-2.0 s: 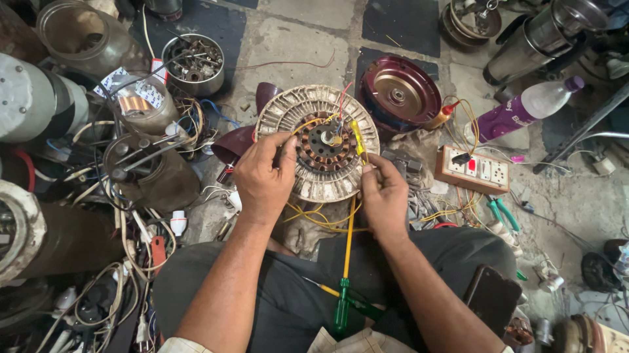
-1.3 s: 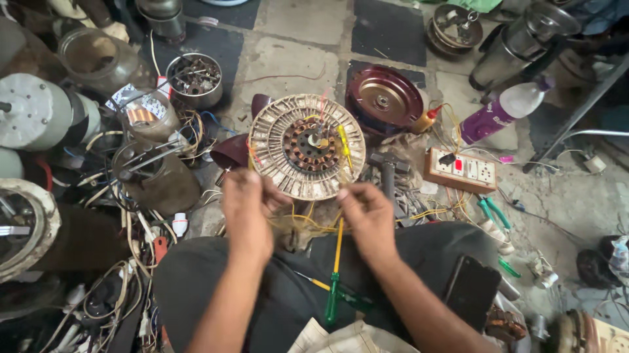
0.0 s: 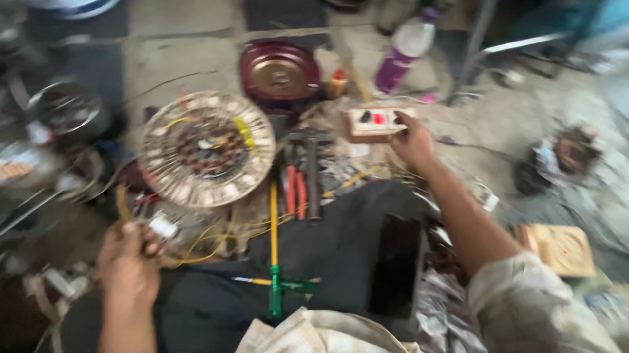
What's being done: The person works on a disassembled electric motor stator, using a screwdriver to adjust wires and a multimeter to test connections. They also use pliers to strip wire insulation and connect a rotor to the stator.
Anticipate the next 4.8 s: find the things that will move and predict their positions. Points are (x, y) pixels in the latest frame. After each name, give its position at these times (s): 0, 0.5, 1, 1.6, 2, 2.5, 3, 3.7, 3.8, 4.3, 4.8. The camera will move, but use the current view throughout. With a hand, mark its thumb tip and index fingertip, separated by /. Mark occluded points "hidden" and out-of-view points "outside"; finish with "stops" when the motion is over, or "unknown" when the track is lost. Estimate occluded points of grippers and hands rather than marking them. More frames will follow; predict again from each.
round fan stator with copper windings: (210, 150) (210, 150) (210, 150) (200, 139) (220, 152) (224, 180) (229, 155) (205, 132) (206, 131) (192, 141) (189, 141)
yellow test lead wires: (211, 243) (222, 236) (246, 219) stops
left hand: (130, 224)/(135, 225) (124, 220)/(127, 220) (211, 232)/(209, 226) (201, 202)/(194, 190) (138, 143)/(151, 124) (164, 165)/(173, 147) (178, 176)/(166, 150) (185, 174)/(185, 166) (186, 175)/(186, 167) (193, 170)/(194, 163) (210, 166)/(210, 160)
right hand: (393, 137)/(398, 113) (358, 113)/(360, 107) (298, 136)/(298, 115) (189, 117)/(191, 116) (223, 111)/(205, 124) (215, 155)/(201, 159) (224, 116)/(223, 125) (194, 108)/(196, 114) (193, 108)/(195, 114) (196, 135)/(198, 133) (190, 200)/(192, 196)

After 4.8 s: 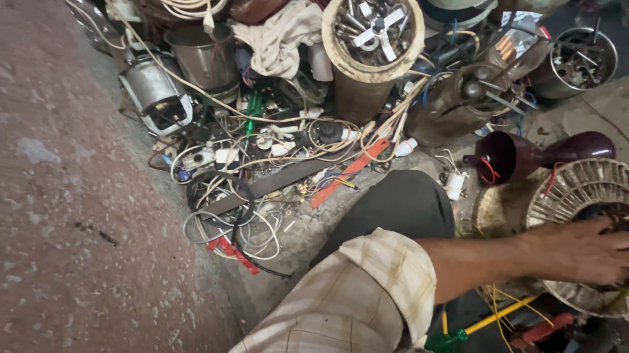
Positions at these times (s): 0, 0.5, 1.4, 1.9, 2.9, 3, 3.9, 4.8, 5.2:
round fan stator with copper windings: (607, 227) (559, 204) outside outside outside outside outside outside outside
left hand: (599, 272)/(606, 269) (566, 250)/(568, 251) outside outside (605, 255)/(625, 261) (610, 254)/outside outside outside outside
right hand: (524, 243)/(523, 240) (403, 228)/(403, 225) outside outside outside outside outside outside outside

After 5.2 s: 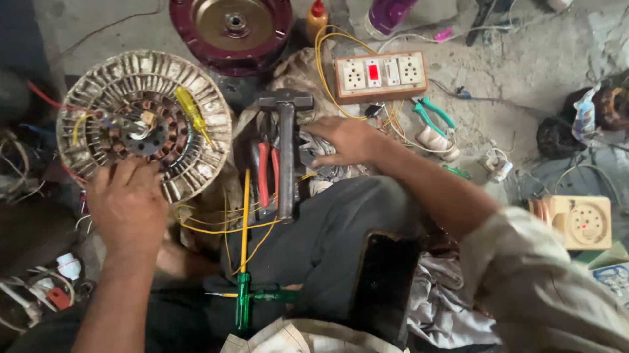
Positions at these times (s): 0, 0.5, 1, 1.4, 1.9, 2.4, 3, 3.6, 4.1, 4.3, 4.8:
round fan stator with copper windings: (146, 131) (148, 130) (157, 139) (181, 130) (203, 123) (203, 129) (197, 129) (188, 132) (201, 136) (201, 131) (180, 142)
light grey cloth: (442, 309) (442, 309) (442, 309) (442, 309) (484, 323) (475, 327) (443, 346) (450, 343) (453, 335) (455, 334) (482, 352)
left hand: (156, 177)/(157, 169) (161, 179)/(160, 169) (169, 181)/(168, 174) (180, 172)/(178, 164) (179, 161)/(183, 146) (175, 175)/(183, 160) (172, 173)/(174, 160) (176, 186)/(181, 171) (178, 178)/(182, 163) (179, 174)/(182, 163) (191, 180)/(188, 169)
right hand: (316, 164)/(308, 127) (332, 167)/(328, 132) (367, 150)/(367, 120) (469, 240)/(471, 224) (416, 308)/(419, 286) (409, 326)/(409, 297) (438, 309)/(441, 305) (470, 267)/(478, 236) (442, 260)/(450, 268) (463, 258)/(472, 269) (522, 249)/(539, 250)

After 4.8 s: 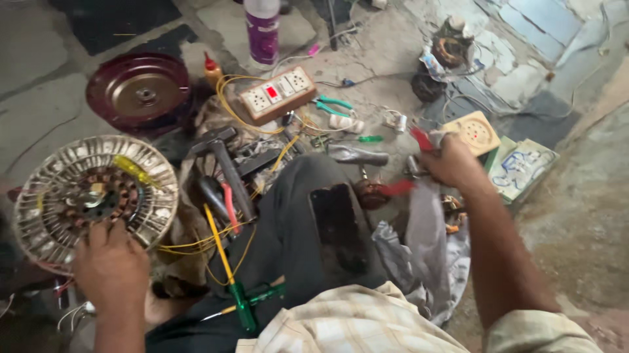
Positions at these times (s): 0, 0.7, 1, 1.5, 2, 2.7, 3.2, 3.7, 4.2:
round fan stator with copper windings: (98, 201) (80, 205) (80, 207) (80, 203) (75, 211) (50, 222) (50, 222) (69, 204) (18, 190)
red-handled wire stripper: (413, 165) (322, 237) (301, 296) (304, 272) (329, 264) (266, 237) (243, 239) (293, 234) (326, 196)
light grey cloth: (429, 245) (393, 275) (393, 275) (393, 275) (393, 275) (393, 275) (393, 275) (393, 275) hidden
left hand: (128, 237)/(121, 228) (121, 233)/(114, 228) (113, 232)/(113, 230) (114, 233)/(116, 222) (111, 228)/(112, 221) (194, 247)/(180, 235) (234, 281)/(231, 270) (84, 192)/(62, 187) outside
right hand: (419, 158)/(433, 153) (346, 238)/(333, 222) (298, 294)/(295, 289) (299, 266)/(302, 273) (315, 254)/(306, 266) (263, 216)/(245, 217) (234, 250)/(217, 230) (280, 255)/(266, 217) (310, 219)/(302, 180)

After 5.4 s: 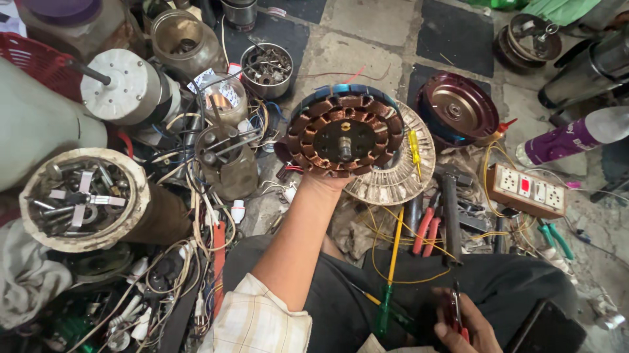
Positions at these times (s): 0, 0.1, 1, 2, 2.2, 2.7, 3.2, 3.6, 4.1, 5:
round fan stator with copper windings: (345, 132) (345, 132) (378, 120) (429, 138) (431, 142) (409, 155) (398, 150) (401, 148) (399, 143) (395, 142)
red-handled wire stripper: (459, 316) (459, 315) (458, 314) (461, 188) (468, 189) (462, 183) (463, 236) (462, 236) (460, 235) (431, 215)
left hand: (314, 114)/(344, 103) (314, 113)/(343, 103) (354, 102)/(352, 100) (444, 143)/(438, 121) (409, 127)/(392, 90) (409, 130)/(404, 130) (393, 118)/(391, 122) (385, 117)/(388, 116) (381, 118)/(381, 112) (373, 111)/(377, 115)
right hand: (439, 326)/(440, 295) (441, 327)/(441, 295) (438, 327)/(441, 297) (448, 181)/(434, 152) (456, 184)/(442, 156) (444, 184)/(433, 154) (464, 220)/(439, 208) (451, 232)/(434, 218) (454, 228)/(443, 225) (421, 232)/(425, 203)

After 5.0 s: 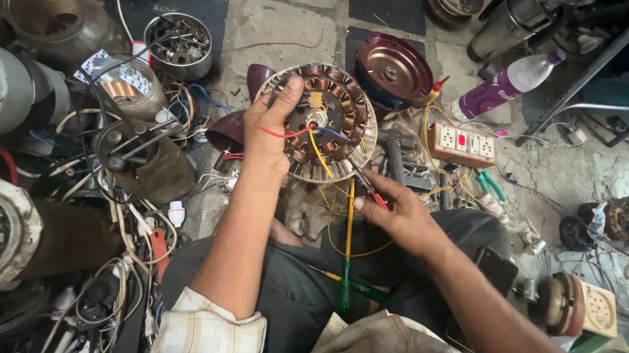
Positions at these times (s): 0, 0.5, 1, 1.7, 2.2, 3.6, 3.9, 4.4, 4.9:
round fan stator with copper windings: (320, 115) (321, 118) (321, 120) (321, 120) (321, 120) (325, 128) stops
red-handled wire stripper: (369, 186) (365, 185) (364, 186) (370, 207) (369, 199) (366, 193) stops
left hand: (296, 81)/(302, 85) (302, 85)/(305, 84) (303, 88)/(306, 86) (297, 85)/(306, 96) (298, 86)/(303, 96) (326, 99)/(320, 100) (317, 94)/(314, 103) (327, 99)/(321, 101) (334, 101)/(324, 102)
right hand: (359, 205)/(363, 175) (358, 202)/(354, 182) (361, 199)/(360, 211) (376, 199)/(340, 213) (367, 197)/(347, 207) (356, 206)/(354, 199) (354, 215)/(345, 208) (356, 207)/(354, 210) (355, 201)/(353, 201)

